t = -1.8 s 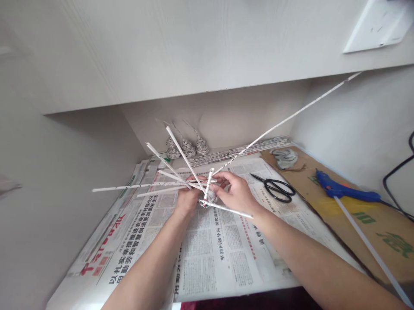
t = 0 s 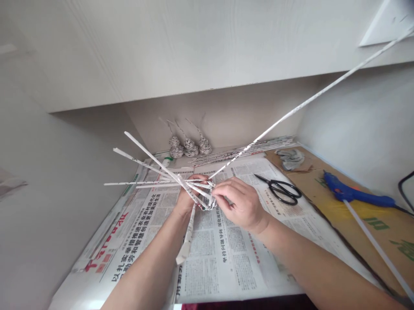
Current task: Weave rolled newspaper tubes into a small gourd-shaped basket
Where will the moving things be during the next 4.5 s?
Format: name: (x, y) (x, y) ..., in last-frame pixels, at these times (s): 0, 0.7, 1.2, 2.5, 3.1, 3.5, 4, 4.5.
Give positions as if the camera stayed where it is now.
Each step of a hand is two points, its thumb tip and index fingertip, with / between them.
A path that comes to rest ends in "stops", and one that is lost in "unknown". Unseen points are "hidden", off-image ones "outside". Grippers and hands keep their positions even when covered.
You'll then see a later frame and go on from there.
partly woven newspaper basket with spokes: (206, 195) (204, 196) (202, 190) (212, 202) (216, 206) stops
blue hot glue gun: (343, 191) (343, 191) (343, 191) hidden (265, 235) (260, 232) (255, 225) (258, 218)
left hand: (209, 186)/(204, 182) (208, 185)/(205, 182) (204, 183)/(201, 178) (214, 190)/(214, 185) (218, 192)/(218, 188) (219, 193)/(218, 189) (219, 192)/(218, 189) (220, 195)/(218, 192)
right hand: (220, 194)/(213, 196) (216, 201)/(210, 203) (222, 187)/(224, 195) unknown

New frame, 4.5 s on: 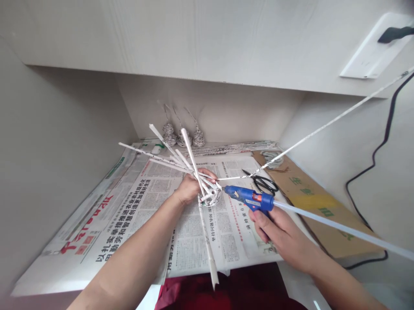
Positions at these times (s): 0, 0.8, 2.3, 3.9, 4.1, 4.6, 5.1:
partly woven newspaper basket with spokes: (210, 193) (195, 173) (173, 161) (183, 164) (184, 164) (187, 167) (191, 168)
blue hot glue gun: (254, 198) (293, 189) (312, 184) stops
left hand: (216, 182)/(214, 179) (197, 165)/(193, 161) (170, 152)/(167, 151) (179, 154)/(175, 151) (180, 154)/(177, 151) (184, 156)/(182, 153) (187, 158)/(186, 155)
right hand: (258, 214)/(261, 228) (297, 198)/(289, 186) (199, 158)/(196, 158) (210, 154)/(206, 155) (211, 155)/(206, 157) stops

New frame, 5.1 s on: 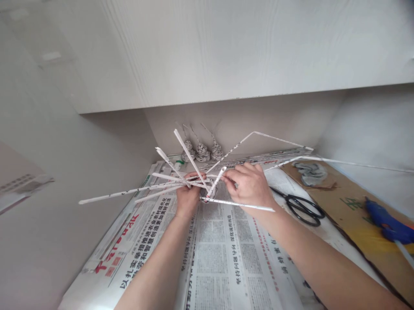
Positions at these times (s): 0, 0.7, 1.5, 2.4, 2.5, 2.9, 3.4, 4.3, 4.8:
partly woven newspaper basket with spokes: (208, 189) (212, 193) (211, 194) (214, 196) (214, 196) (214, 196) (216, 198) stops
long rolled newspaper tube: (299, 158) (286, 174) (287, 176) (287, 175) stops
left hand: (204, 178)/(203, 175) (209, 181)/(210, 180) (210, 182)/(210, 181) (214, 184)/(214, 182) (215, 185)/(214, 183) (215, 184)/(216, 183) (216, 187)/(216, 183) (211, 186)/(214, 184) (212, 189)/(216, 185)
right hand: (226, 178)/(225, 179) (227, 179)/(223, 180) (224, 181)/(221, 183) (224, 182)/(220, 184) (224, 182)/(220, 185) (226, 182)/(222, 184) (224, 185)/(222, 187) (222, 188)/(223, 189) (226, 188)/(224, 188)

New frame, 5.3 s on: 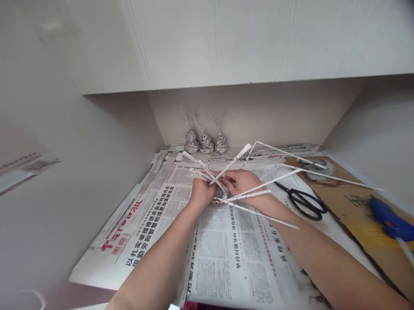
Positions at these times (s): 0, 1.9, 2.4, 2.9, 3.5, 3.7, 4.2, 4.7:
partly woven newspaper basket with spokes: (219, 192) (226, 201) (228, 204) (230, 205) (235, 209) stops
left hand: (216, 181)/(222, 177) (220, 187)/(222, 187) (221, 191)/(224, 190) (225, 193)/(230, 190) (228, 198)/(235, 197) (232, 199)/(235, 196) (227, 195)/(230, 194) (232, 200)/(233, 199)

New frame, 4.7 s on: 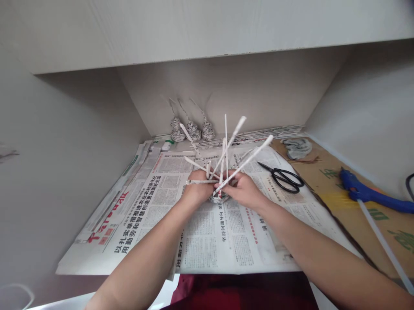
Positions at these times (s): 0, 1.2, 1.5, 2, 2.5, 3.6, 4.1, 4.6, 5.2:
partly woven newspaper basket with spokes: (219, 191) (224, 190) (225, 190) (227, 185) (226, 187) (226, 189) (230, 189) (230, 191) (225, 190)
left hand: (218, 182)/(219, 181) (218, 175)/(218, 176) (217, 170)/(216, 173) (228, 191)/(229, 173) (222, 180)/(226, 177) (221, 175)/(223, 179) (226, 179)/(227, 182) (227, 180)/(225, 184) (220, 179)/(221, 177)
right hand: (219, 187)/(217, 180) (227, 171)/(226, 175) (232, 168)/(230, 176) (225, 176)/(230, 175) (225, 178)/(228, 178) unknown

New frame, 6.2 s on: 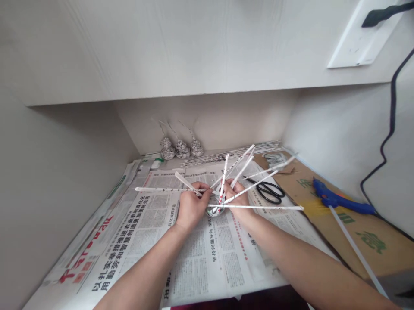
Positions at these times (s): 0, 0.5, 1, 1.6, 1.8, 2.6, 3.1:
left hand: (210, 190)/(210, 191) (205, 189)/(206, 190) (203, 193)/(209, 192) (205, 195)/(211, 193) (207, 195)/(211, 193) (210, 198)/(211, 189) (206, 197)/(211, 191)
right hand: (221, 179)/(223, 187) (214, 194)/(215, 192) (214, 195)/(211, 191) (216, 201)/(216, 200) (217, 198)/(217, 198) (217, 192)/(215, 192) (215, 196)/(213, 193)

